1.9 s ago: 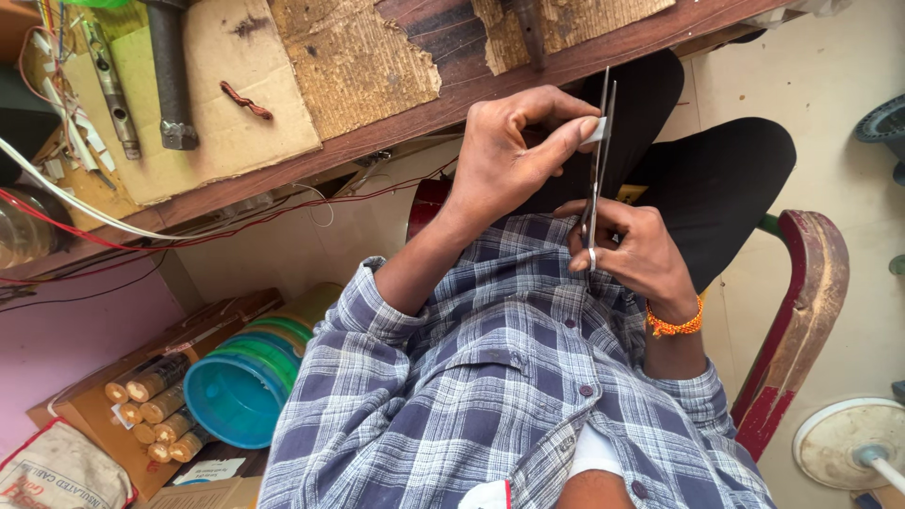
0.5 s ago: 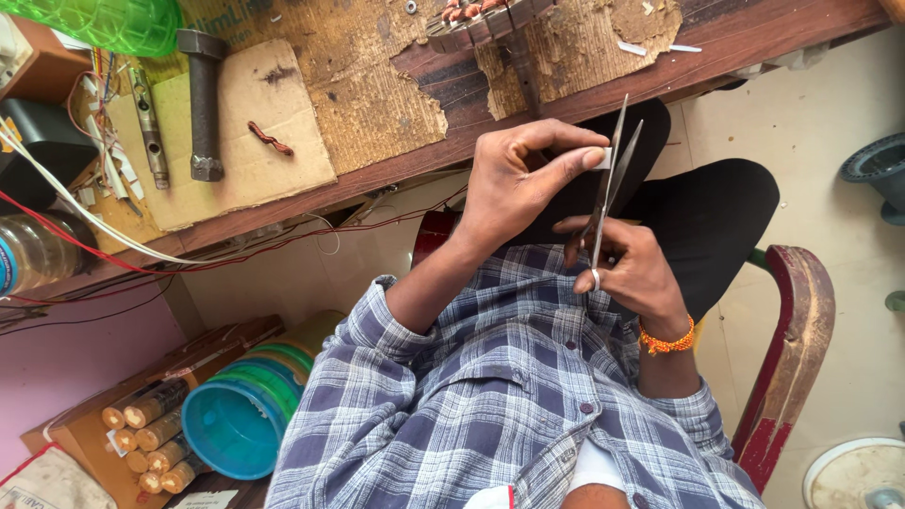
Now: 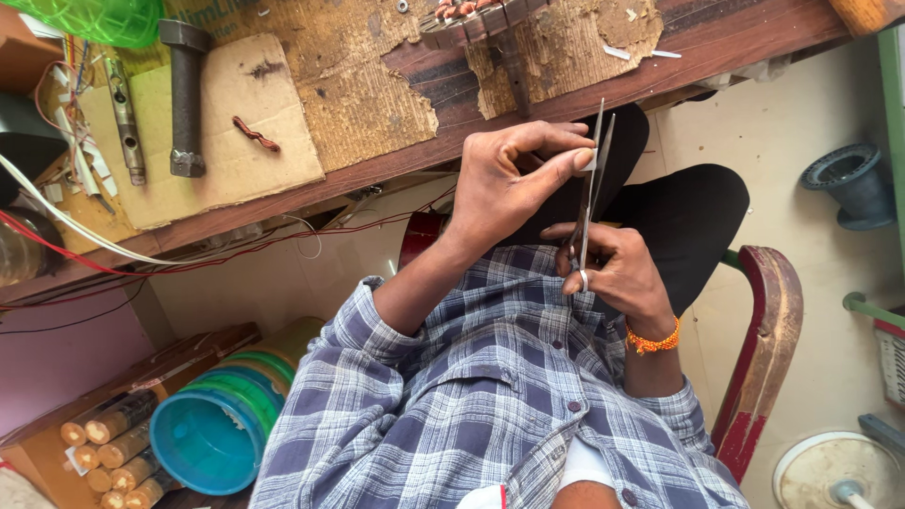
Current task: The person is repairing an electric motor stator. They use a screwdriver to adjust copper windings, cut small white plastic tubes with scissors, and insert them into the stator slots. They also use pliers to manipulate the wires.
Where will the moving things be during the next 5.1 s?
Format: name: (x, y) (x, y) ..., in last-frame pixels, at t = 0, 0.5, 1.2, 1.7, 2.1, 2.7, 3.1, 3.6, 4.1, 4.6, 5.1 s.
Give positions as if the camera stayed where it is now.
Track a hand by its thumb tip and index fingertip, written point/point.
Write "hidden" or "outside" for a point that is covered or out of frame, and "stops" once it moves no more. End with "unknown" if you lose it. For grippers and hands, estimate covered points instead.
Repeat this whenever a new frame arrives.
steel scissors: (587, 209) (628, 208) (629, 178) (727, 180) (726, 187) (731, 161) (839, 178) (671, 199) (635, 227) (632, 216) (632, 220)
small white plastic insulation piece: (588, 160) (610, 138) (593, 153) (627, 186) (634, 189) (645, 179) (654, 171) (669, 159) (643, 170) (631, 166) (628, 170)
left hand: (580, 155)/(585, 141) (595, 140)/(599, 131) (610, 138)/(617, 119) (626, 188)/(635, 144) (629, 194)/(635, 177) (629, 166)/(634, 154) (683, 218)/(700, 196) (649, 158)/(659, 140) (636, 164)/(640, 156) (622, 159)/(628, 156) (623, 158)/(624, 162)
right hand: (560, 292)/(549, 237) (588, 280)/(584, 236) (568, 221)/(576, 172) (639, 185)/(665, 158) (645, 181)/(660, 161) (633, 182)/(655, 149) (703, 207)/(722, 181) (615, 260)/(612, 214) (602, 306)/(588, 245) (609, 295)/(595, 242) (612, 298)/(602, 254)

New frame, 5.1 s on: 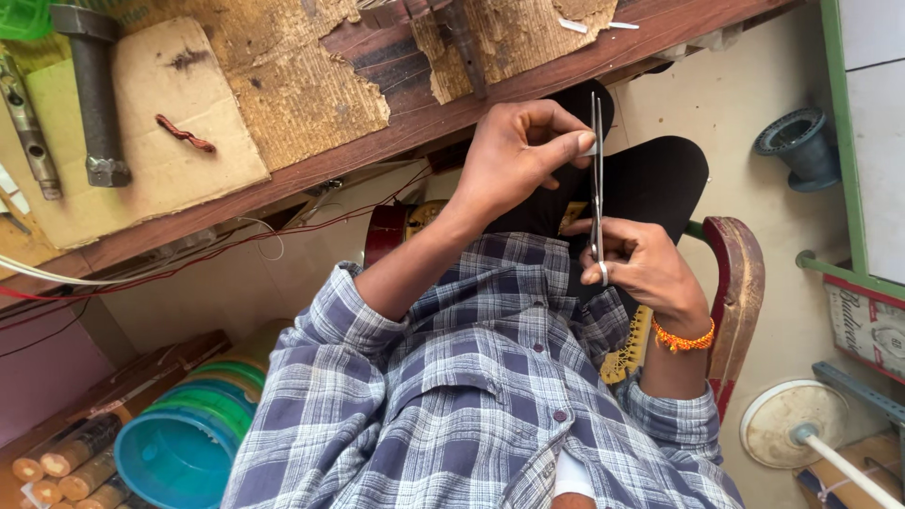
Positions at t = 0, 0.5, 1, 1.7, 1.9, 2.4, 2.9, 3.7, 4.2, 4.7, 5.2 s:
steel scissors: (597, 198) (690, 136) outside outside stops
small white plastic insulation piece: (590, 147) (562, 166) (550, 209) (529, 149) (529, 144) (576, 109) (554, 138) (544, 164) (533, 155) (532, 144) (559, 139)
left hand: (584, 135)/(585, 139) (550, 165)/(564, 148) (553, 199)/(561, 197) (519, 150)/(524, 146) (521, 147)/(523, 135) (490, 171)/(503, 170) (523, 155)/(530, 133) (535, 169)/(539, 154) (523, 156)/(519, 145) (530, 160)/(527, 134) (550, 149)/(552, 131)
right hand: (582, 278)/(570, 234) (667, 204)/(651, 170) (694, 0)/outside (533, 153)/(541, 134) (536, 147)/(541, 128) (584, 115)/(586, 102) (566, 135)/(575, 133) (541, 162)/(559, 164) (534, 154)/(544, 142) (550, 139)/(540, 133) (569, 136)/(586, 110)

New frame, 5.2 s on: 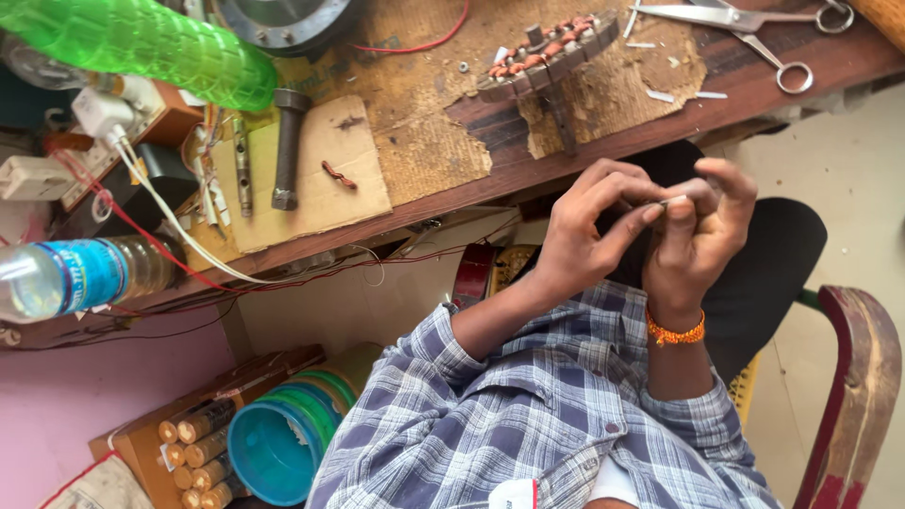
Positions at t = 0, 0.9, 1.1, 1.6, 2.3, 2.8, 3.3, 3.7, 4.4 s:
small white plastic insulation piece: (665, 202) (641, 200) hidden hidden hidden hidden hidden hidden (657, 220)
left hand: (655, 211)/(658, 194) (630, 205)/(630, 194) (638, 207)/(642, 195) (633, 211)/(632, 201) (590, 190)/(591, 180) (593, 180)/(592, 167) (599, 209)/(608, 175) (598, 240)/(597, 223) (577, 159)/(562, 87)
right hand: (676, 200)/(696, 175) (635, 197)/(653, 202) (641, 199)/(661, 204) (637, 202)/(651, 203) (609, 183)/(611, 172) (609, 172)/(615, 163) (617, 177)/(611, 174) (613, 222)/(610, 228) (665, 220)/(662, 220)

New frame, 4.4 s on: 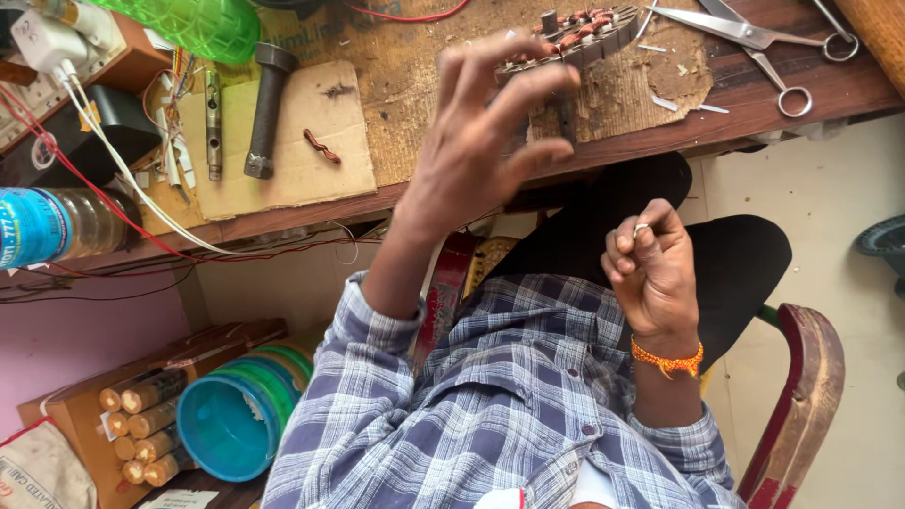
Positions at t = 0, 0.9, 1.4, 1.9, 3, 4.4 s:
small white plastic insulation piece: (641, 229) (591, 101) (595, 83) (594, 108) (602, 75) (608, 91)
motor stator with copper windings and shaft: (577, 42) (567, 46) outside (566, 8) (570, 51) (584, 65)
left hand: (572, 160)/(568, 83) (575, 85)/outside (576, 78)/(578, 1) (575, 81)/(585, 27) (582, 87)/(596, 37) (585, 106)/(608, 57)
right hand: (649, 230)/(645, 229) (598, 91)/(609, 93) (597, 76)/(619, 74) (600, 98)/(625, 90) (622, 73)/(619, 60) (629, 96)/(626, 91)

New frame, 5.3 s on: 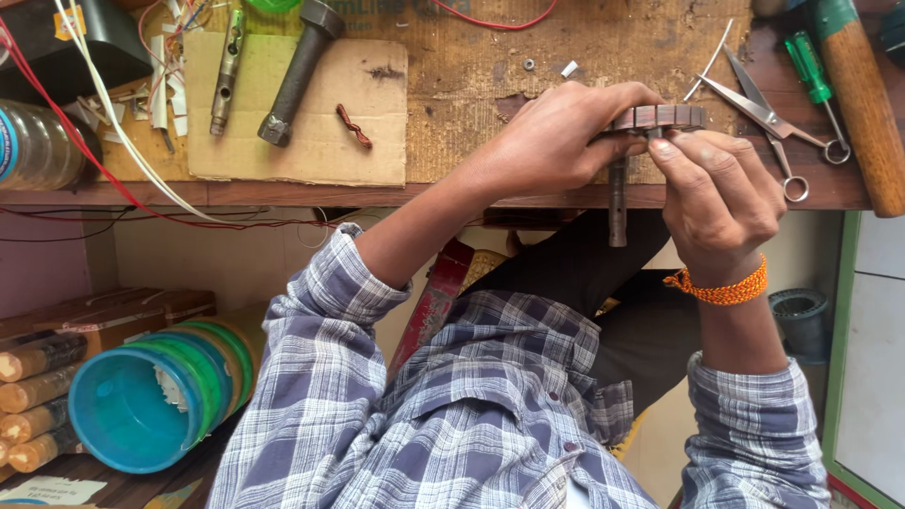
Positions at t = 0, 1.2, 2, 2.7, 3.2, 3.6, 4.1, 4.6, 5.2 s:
small white plastic insulation piece: (655, 133) (596, 181) hidden hidden hidden hidden hidden hidden hidden
motor stator with copper windings and shaft: (648, 120) (599, 162) (589, 187) (592, 190) (604, 181) (579, 170) (586, 132) (587, 124) (609, 141)
left hand: (636, 142)/(658, 102) (584, 194)/(587, 125) (583, 218)/(572, 172) (576, 226)/(568, 185) (584, 206)/(590, 160) (557, 182)/(557, 154) (567, 155)/(577, 106) (590, 140)/(587, 91) (608, 161)/(608, 103)
right hand: (667, 137)/(658, 136) (592, 182)/(635, 131) (583, 213)/(613, 183) (588, 213)/(618, 194) (609, 180)/(635, 162) (593, 170)/(616, 156) (635, 165)/(671, 126) (600, 143)/(602, 137) (606, 163)/(633, 158)

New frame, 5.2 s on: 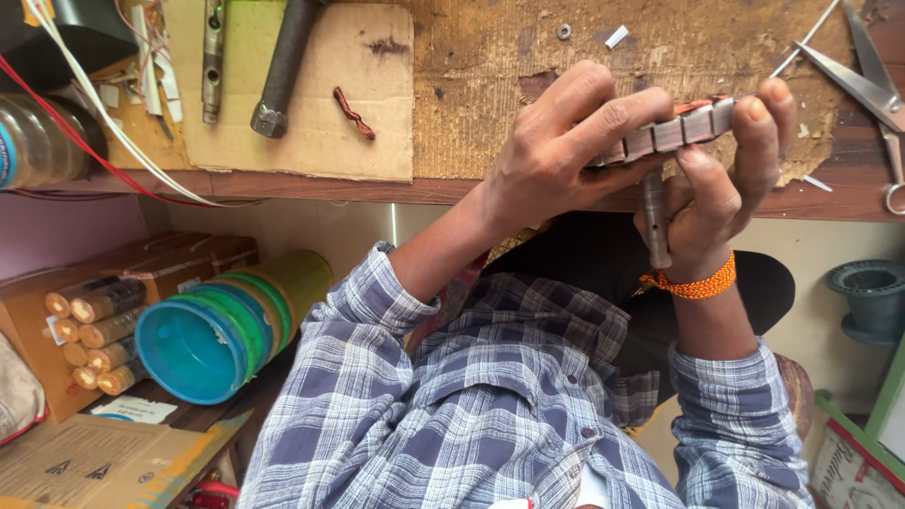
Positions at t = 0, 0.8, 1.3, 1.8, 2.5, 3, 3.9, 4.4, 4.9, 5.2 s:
motor stator with copper windings and shaft: (662, 133) (659, 121) (621, 126) (629, 127) (684, 119) (688, 135) (640, 130) (649, 126) (682, 133) (676, 133)
left hand: (658, 157)/(664, 94) (649, 155)/(645, 84) (603, 137)/(593, 113) (611, 156)/(608, 106) (646, 127)/(689, 106) (663, 186)/(715, 135) (606, 164)/(629, 125) (621, 164)/(672, 117) (646, 180)/(680, 122) (636, 181)/(673, 127)
right hand: (656, 155)/(691, 156) (678, 149)/(777, 85) (661, 116)/(709, 71) (713, 152)/(763, 95) outside outside (788, 41)/(778, 46) (734, 26)/outside outside (848, 15)/outside

